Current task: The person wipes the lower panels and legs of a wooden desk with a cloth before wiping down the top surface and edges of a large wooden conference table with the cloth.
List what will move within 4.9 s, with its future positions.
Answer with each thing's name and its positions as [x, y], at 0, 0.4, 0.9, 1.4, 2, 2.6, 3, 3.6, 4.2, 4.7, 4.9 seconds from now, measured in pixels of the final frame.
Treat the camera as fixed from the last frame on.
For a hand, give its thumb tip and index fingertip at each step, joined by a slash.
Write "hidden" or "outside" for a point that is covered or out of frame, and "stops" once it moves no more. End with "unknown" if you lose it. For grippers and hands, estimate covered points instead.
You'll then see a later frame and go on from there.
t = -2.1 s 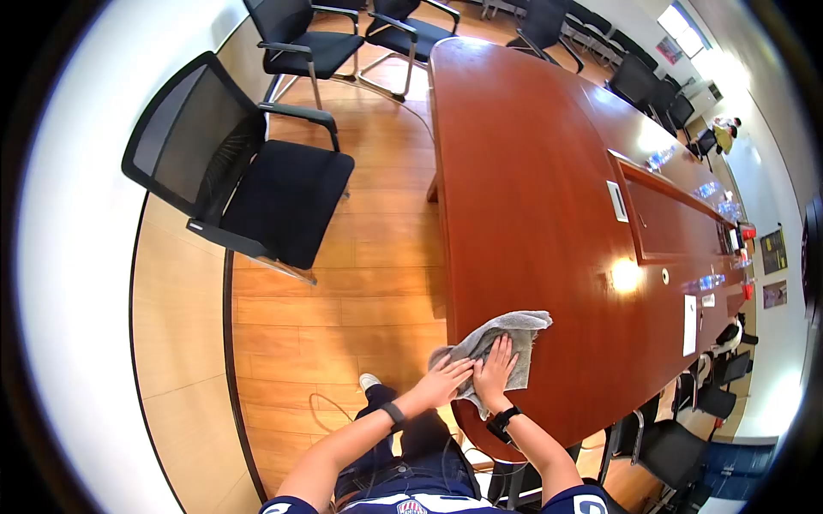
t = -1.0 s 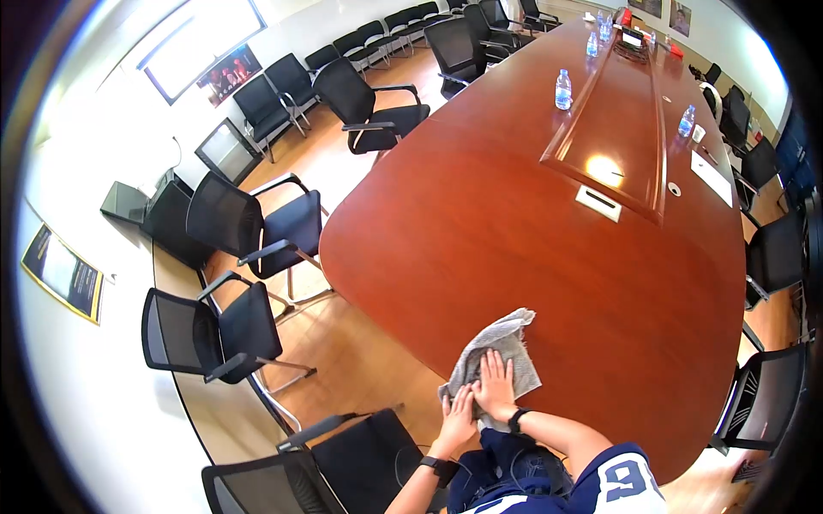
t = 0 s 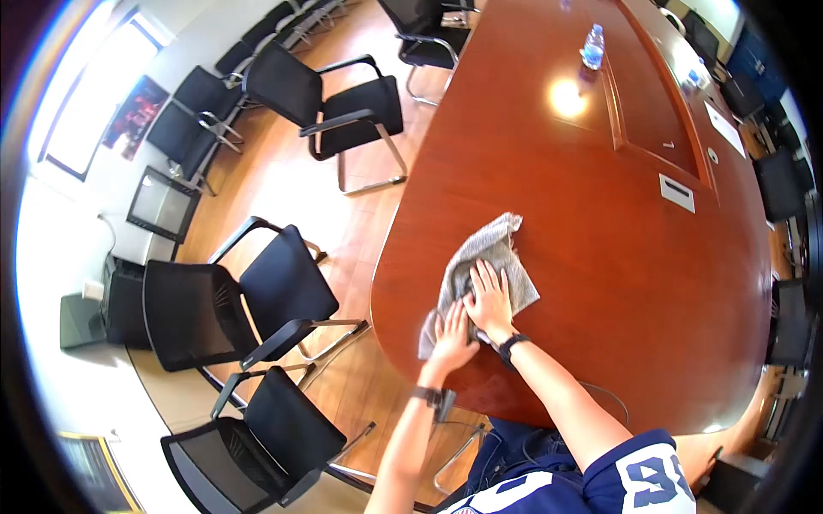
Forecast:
grey cleaning cloth: [480, 283] [469, 216] [451, 225] [424, 274] [422, 278] [437, 243] [445, 229] [456, 202] [480, 145] [530, 98] [552, 90]
left hand: [474, 345]/[463, 304] [451, 263]/[451, 224] [421, 266]/[428, 233] [382, 289]/[404, 268] [377, 290]/[403, 270] [384, 270]/[410, 245] [390, 255]/[417, 236] [396, 229]/[428, 216] [435, 157]/[456, 147] [499, 106]/[514, 98] [522, 90]/[536, 87]
right hand: [471, 295]/[475, 270] [460, 217]/[471, 199] [441, 224]/[455, 207] [405, 278]/[424, 264] [375, 294]/[419, 272] [388, 275]/[425, 238] [398, 251]/[436, 220] [414, 215]/[450, 191] [444, 152]/[483, 142] [505, 95]/[535, 94] [528, 83]/[556, 87]

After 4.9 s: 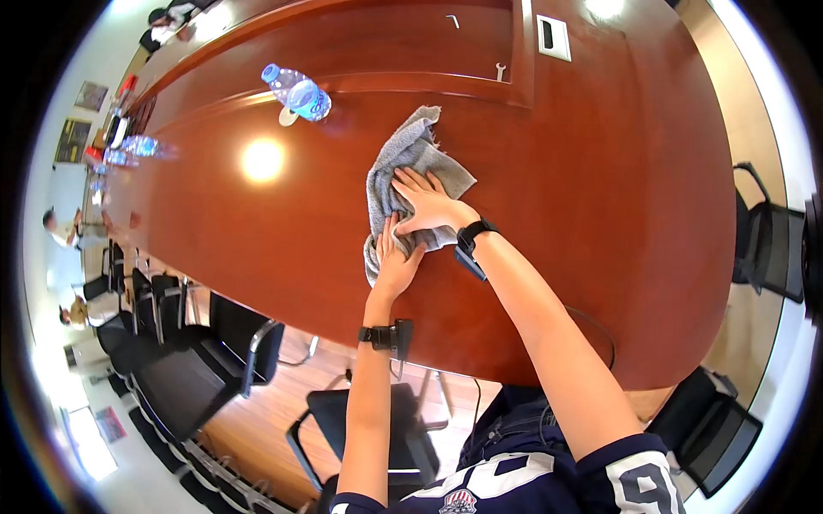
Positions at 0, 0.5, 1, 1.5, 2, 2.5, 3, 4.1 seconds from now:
grey cleaning cloth: [411, 190] [395, 179] [342, 249] [305, 272] [363, 298] [508, 333] [534, 349] [337, 296]
left hand: [426, 248]/[402, 218] [394, 234]/[381, 209] [339, 312]/[327, 285] [317, 354]/[310, 317] [367, 382]/[369, 345] [460, 385]/[486, 349] [491, 396]/[507, 367] [323, 351]/[324, 322]
right hand: [401, 235]/[397, 180] [379, 220]/[382, 167] [331, 299]/[325, 247] [302, 327]/[288, 284] [366, 361]/[353, 315] [498, 374]/[505, 335] [508, 370]/[538, 330] [321, 328]/[308, 296]

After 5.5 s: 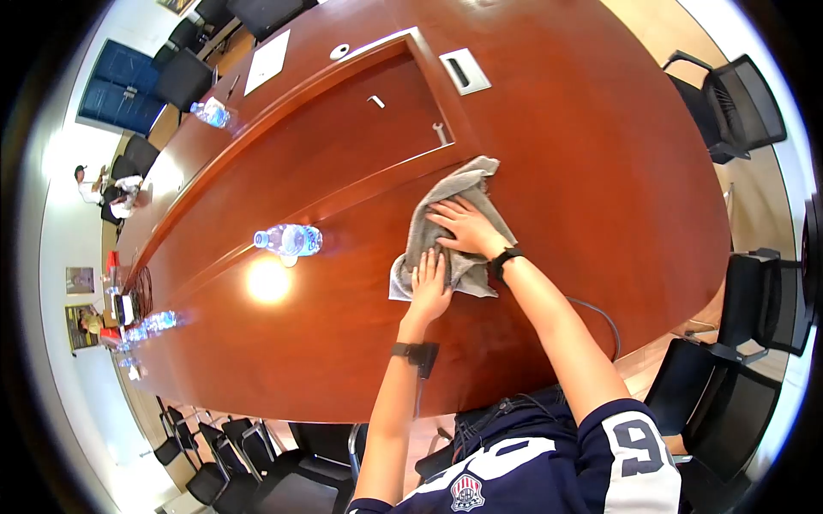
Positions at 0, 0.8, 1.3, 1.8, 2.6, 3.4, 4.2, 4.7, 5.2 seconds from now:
grey cleaning cloth: [447, 234] [558, 337] [435, 345] [382, 393] [548, 342] [569, 285] [426, 212] [353, 291] [345, 339]
left hand: [448, 289]/[440, 256] [520, 369]/[540, 347] [414, 378]/[418, 356] [403, 429]/[382, 412] [524, 376]/[533, 343] [556, 316]/[561, 283] [428, 246]/[412, 221] [370, 327]/[350, 312] [369, 377]/[342, 363]
right hand: [442, 243]/[431, 216] [553, 338]/[567, 309] [440, 361]/[432, 328] [399, 410]/[373, 400] [561, 360]/[561, 328] unknown

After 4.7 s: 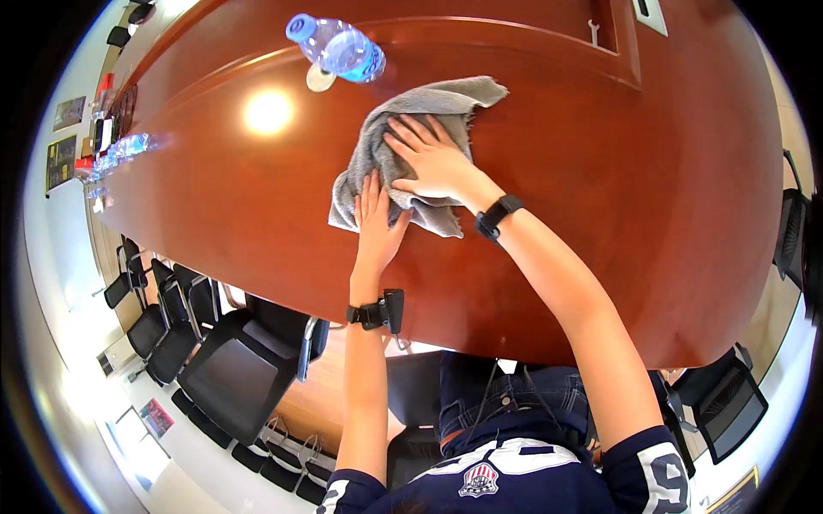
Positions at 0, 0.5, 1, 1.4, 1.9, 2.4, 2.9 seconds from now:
grey cleaning cloth: [405, 154] [362, 213] [402, 217] [555, 274] [634, 318] [680, 329] [725, 308]
left hand: [409, 212]/[386, 180] [374, 273]/[344, 243] [392, 272]/[391, 229] [506, 304]/[532, 271] [583, 336]/[616, 306] [643, 344]/[672, 317] [702, 317]/[717, 297]
right hand: [397, 184]/[388, 134] [354, 246]/[339, 207] [397, 251]/[402, 223] [546, 299]/[565, 279] [628, 343]/[646, 329] [675, 344]/[690, 335] [726, 318]/[735, 313]

